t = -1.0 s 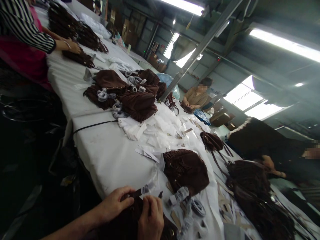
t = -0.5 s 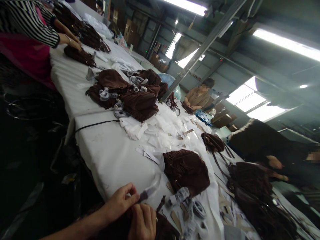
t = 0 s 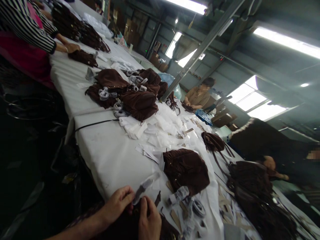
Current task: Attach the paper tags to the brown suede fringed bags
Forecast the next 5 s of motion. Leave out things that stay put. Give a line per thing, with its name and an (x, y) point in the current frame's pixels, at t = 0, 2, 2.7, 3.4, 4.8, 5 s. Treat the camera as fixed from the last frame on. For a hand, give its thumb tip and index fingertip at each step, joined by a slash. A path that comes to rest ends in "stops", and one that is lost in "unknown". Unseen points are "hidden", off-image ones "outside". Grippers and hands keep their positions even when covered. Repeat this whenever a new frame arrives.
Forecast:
bag strap wrapped in translucent paper: (144, 187) outside outside outside outside outside
left hand: (137, 191)/(134, 199) (147, 198)/(148, 188) outside outside outside outside
right hand: (143, 198)/(141, 196) outside outside outside outside/(200, 231) outside/(198, 224)

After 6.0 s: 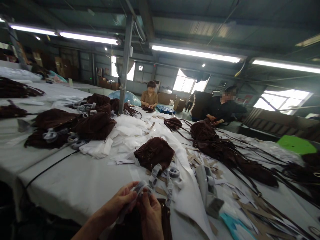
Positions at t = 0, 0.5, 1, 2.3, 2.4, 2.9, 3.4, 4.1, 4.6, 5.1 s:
bag strap wrapped in translucent paper: (139, 189) (142, 191) (146, 189) (142, 195) (142, 195) (142, 196) (143, 196) (144, 195) (138, 186) (139, 187)
brown cardboard strip: (161, 191) (161, 191) (161, 191) (161, 191) (161, 191) (161, 191) (161, 191) (161, 191) (159, 190) (169, 179)
left hand: (139, 192)/(143, 187) (137, 186)/(137, 192) (143, 185)/(144, 192) (145, 188)/(149, 191) (142, 189)/(147, 188) (146, 192)/(146, 196) (145, 196)/(143, 201) (144, 194)/(145, 198) (135, 183)/(137, 191) (137, 184)/(138, 192)
right hand: (144, 192)/(142, 188) (145, 193)/(142, 194) (147, 193)/(143, 190) (152, 185)/(149, 188) (151, 186)/(148, 190) (150, 191)/(146, 197) (149, 192)/(145, 200) (157, 187)/(151, 195) (161, 189)/(158, 190) (174, 173)/(171, 174)

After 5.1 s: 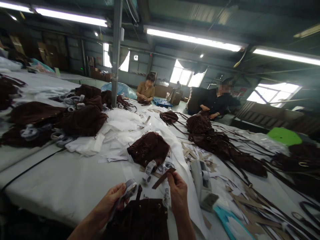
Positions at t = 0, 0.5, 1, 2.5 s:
bag strap wrapped in translucent paper: (130, 187) (129, 189) (131, 196) (136, 205)
brown cardboard strip: (163, 178) (138, 202) (134, 216) (138, 207)
left hand: (127, 184)/(129, 192) (127, 187)/(129, 195) (130, 196)/(132, 200) (135, 205)/(133, 209)
right hand: (168, 172)/(165, 172) (139, 198)/(136, 205) (133, 202)/(131, 194) (138, 205)/(134, 210)

